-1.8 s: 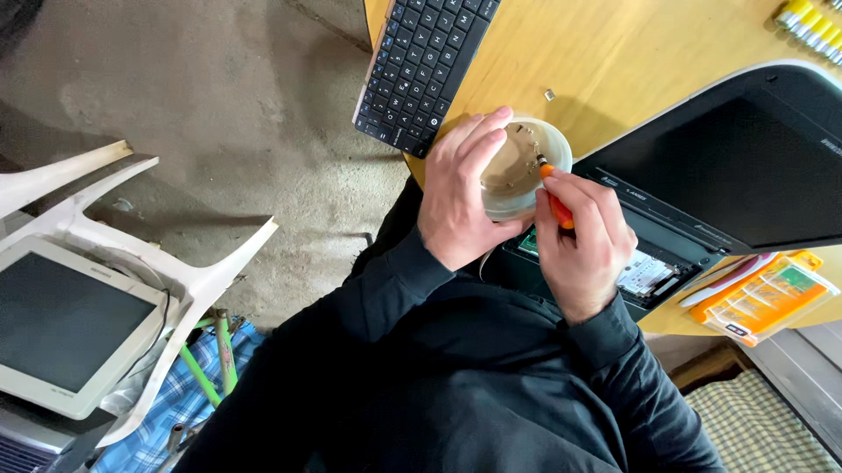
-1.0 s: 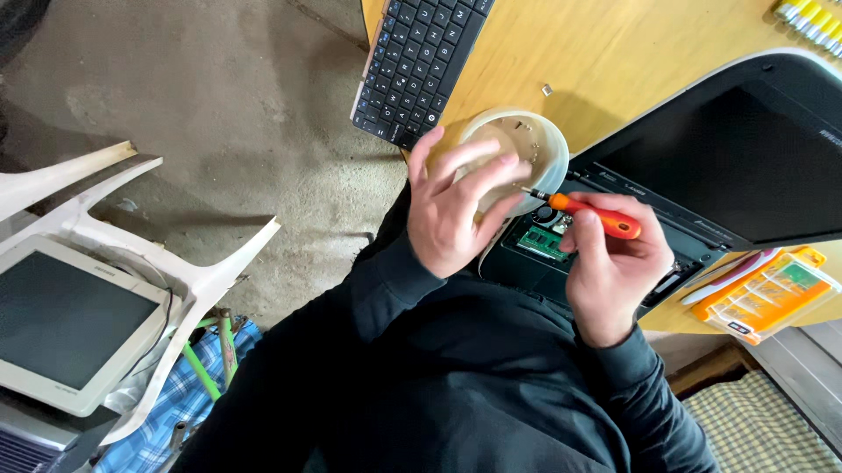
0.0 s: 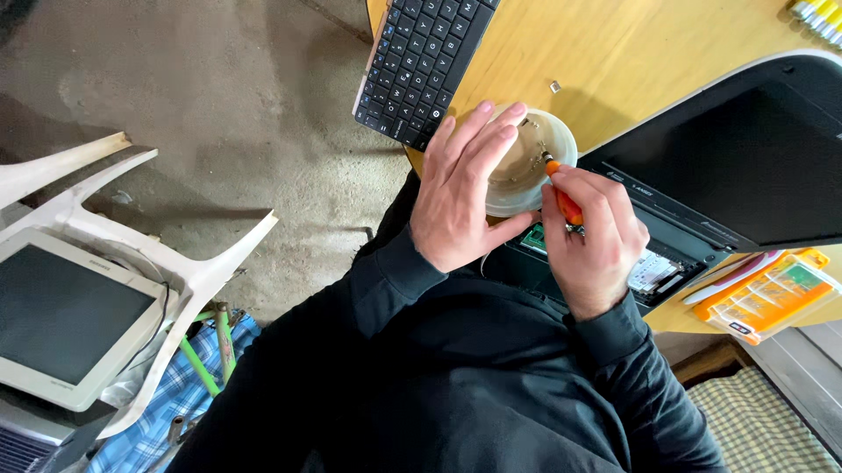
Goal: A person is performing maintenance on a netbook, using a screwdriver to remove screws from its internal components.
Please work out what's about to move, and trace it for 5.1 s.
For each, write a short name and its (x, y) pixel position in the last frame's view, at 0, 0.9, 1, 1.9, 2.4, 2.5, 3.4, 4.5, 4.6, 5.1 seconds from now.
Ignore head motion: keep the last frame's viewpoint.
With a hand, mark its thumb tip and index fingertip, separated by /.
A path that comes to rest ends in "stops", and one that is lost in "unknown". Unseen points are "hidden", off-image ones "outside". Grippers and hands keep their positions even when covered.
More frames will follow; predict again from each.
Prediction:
orange and red screwdriver: (563, 197) (705, 268) (741, 296) (723, 311) (722, 307) (724, 308) (723, 320) (756, 341) (760, 345) (734, 330)
tiny silver screw: hidden (624, 219) (677, 252) (682, 267) (680, 260) (681, 261) (693, 293) (709, 296) (721, 297) hidden
left hand: (541, 207)/(514, 129) (566, 248)/(538, 170) (577, 263)/(558, 206) (678, 315)/(680, 298) (666, 309)/(695, 288) (658, 308)/(693, 288) (709, 299)/(715, 261) (700, 301)/(709, 264) (697, 300)/(726, 273) (706, 286)/(756, 264)
right hand: (547, 184)/(556, 173) (709, 264)/(715, 266) (753, 294)/(752, 298) (720, 303)/(735, 311) (718, 299)/(733, 305) (720, 299)/(734, 307) (729, 318)/(736, 316) (752, 330)/(766, 337) (756, 332)/(775, 341) (721, 309)/(736, 326)

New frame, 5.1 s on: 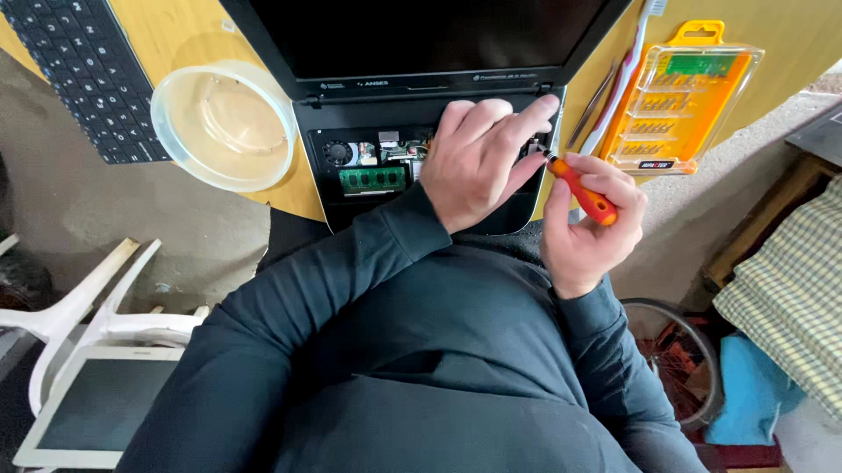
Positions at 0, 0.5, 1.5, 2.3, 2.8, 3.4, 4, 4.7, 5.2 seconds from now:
orange and red screwdriver: (580, 191) (574, 187) (572, 184) (571, 177) (569, 175) (568, 176) (565, 175) (585, 176) (580, 182)
left hand: (547, 151)/(551, 103) (532, 138)/(546, 99) (532, 135)/(547, 98) (541, 131)/(553, 98) (538, 132)/(555, 92) (540, 134)/(555, 94) (542, 135)/(558, 94) (530, 134)/(552, 95) (530, 126)/(555, 94)
right hand: (555, 173)/(582, 185) (560, 174)/(583, 185) (558, 168)/(579, 179) (576, 193)/(597, 179) (578, 188)/(600, 192) (578, 187)/(602, 196) (572, 187)/(599, 195) (608, 191)/(631, 200) (600, 196)/(628, 206)

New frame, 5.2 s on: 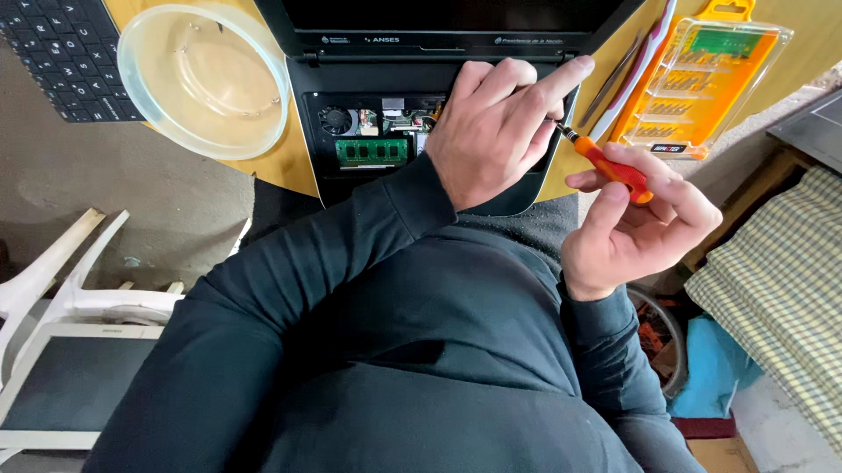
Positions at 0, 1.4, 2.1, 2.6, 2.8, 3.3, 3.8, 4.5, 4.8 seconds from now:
orange and red screwdriver: (605, 163) (590, 157) (588, 156) (586, 154) (584, 153) (577, 154) stops
left hand: (545, 101)/(581, 66) (554, 114)/(578, 68) (552, 112)/(580, 71) (555, 111)/(582, 70) (557, 112)/(582, 71) (552, 116)/(581, 74) (555, 110)/(584, 74) (558, 118)/(581, 71) (563, 127)/(581, 76)
right hand: (626, 179)/(656, 191) (596, 166)/(629, 179) (593, 165)/(628, 173) (590, 167)/(623, 177) (593, 172)/(620, 175) (578, 167)/(605, 169) (585, 171)/(619, 164) (581, 149)/(601, 162) (561, 157)/(603, 171)

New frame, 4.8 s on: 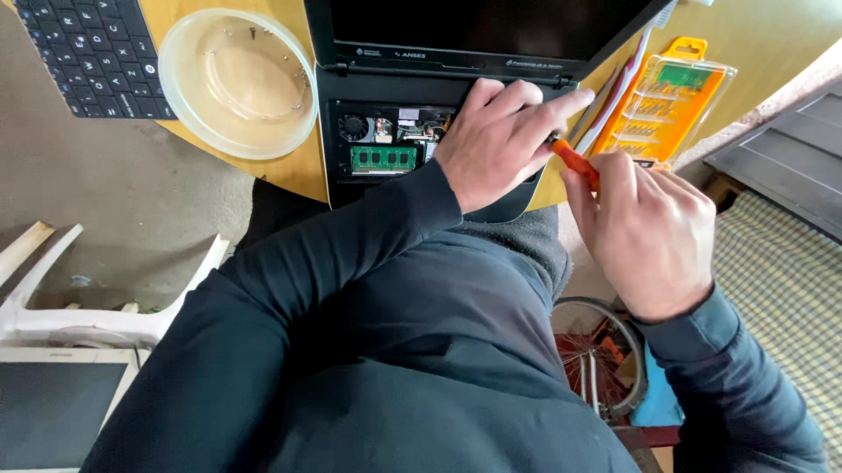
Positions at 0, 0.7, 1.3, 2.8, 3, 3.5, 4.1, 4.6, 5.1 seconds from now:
left hand: (559, 143)/(580, 98) (552, 138)/(579, 99) (551, 144)/(576, 96) (553, 142)/(577, 100) (550, 142)/(577, 99) (551, 141)/(577, 95) (552, 142)/(579, 94) (551, 144)/(577, 97) (554, 139)/(574, 115)
right hand: (565, 166)/(602, 179) (569, 169)/(596, 178) (570, 169)/(618, 186) (579, 180)/(607, 170) (580, 182)/(593, 166) (594, 180)/(599, 169) (572, 185)/(593, 177) (579, 170)/(593, 161) (582, 178)/(587, 166)

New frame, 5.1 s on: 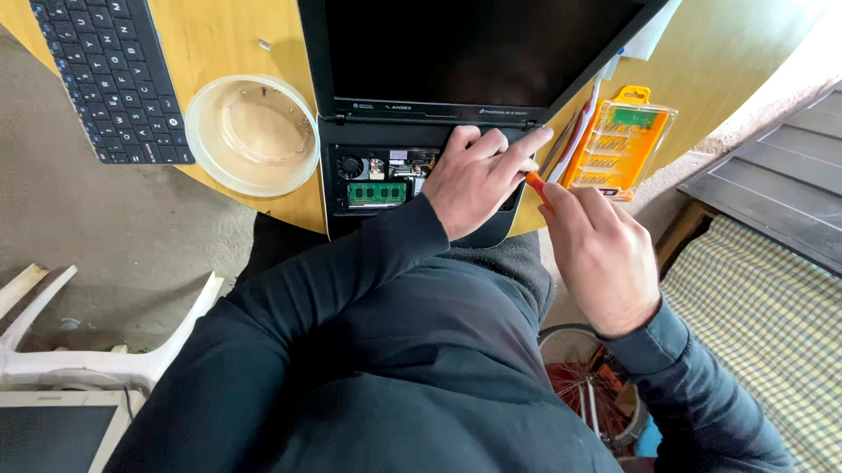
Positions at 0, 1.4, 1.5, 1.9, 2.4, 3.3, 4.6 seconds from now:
orange and red screwdriver: (538, 185) (388, 195) (355, 176) (302, 152) (335, 146) (472, 265) (520, 320)
tiny silver screw: hidden hidden hidden hidden (280, 151) (382, 269) (437, 358)
left hand: (526, 170)/(540, 149) (326, 242)/(279, 205) (313, 217)/(223, 191) (339, 174)/(200, 103) (333, 177)/(196, 106) (375, 281)/(348, 227) (425, 359)/(401, 320)
right hand: (549, 202)/(553, 192) (396, 197)/(398, 185) (361, 179)/(364, 163) (305, 153)/(291, 139) (338, 147)/(331, 135) (502, 270)/(500, 250) (549, 321)/(536, 293)

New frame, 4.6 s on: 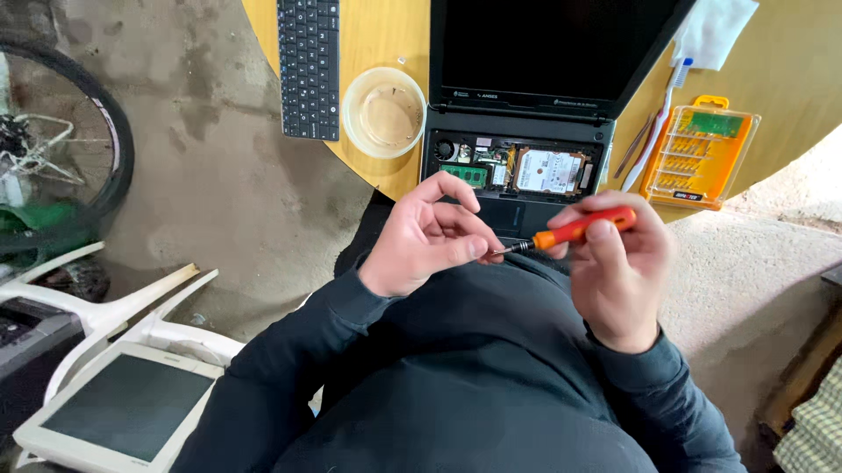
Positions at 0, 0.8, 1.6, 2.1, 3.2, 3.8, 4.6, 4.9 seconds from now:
orange and red screwdriver: (575, 230) (551, 225) (591, 259) (581, 279) (581, 281) (572, 277) (580, 265) (673, 235)
tiny silver screw: (496, 254) (514, 253) (506, 246) (503, 243) (503, 242) (503, 240) (514, 231) (606, 201)
left hand: (485, 244)/(470, 215) (519, 265)/(479, 209) (512, 246)/(480, 205) (505, 241)/(477, 221) (500, 237)/(487, 226) (500, 233)/(491, 222) (509, 231)/(509, 212) (529, 224)/(525, 187)
right hand: (600, 221)/(592, 209) (578, 210)/(553, 203) (619, 259)/(624, 243) (598, 292)/(616, 275) (595, 297)/(605, 282) (591, 291)/(593, 284) (584, 278)/(588, 267) (681, 242)/(703, 236)

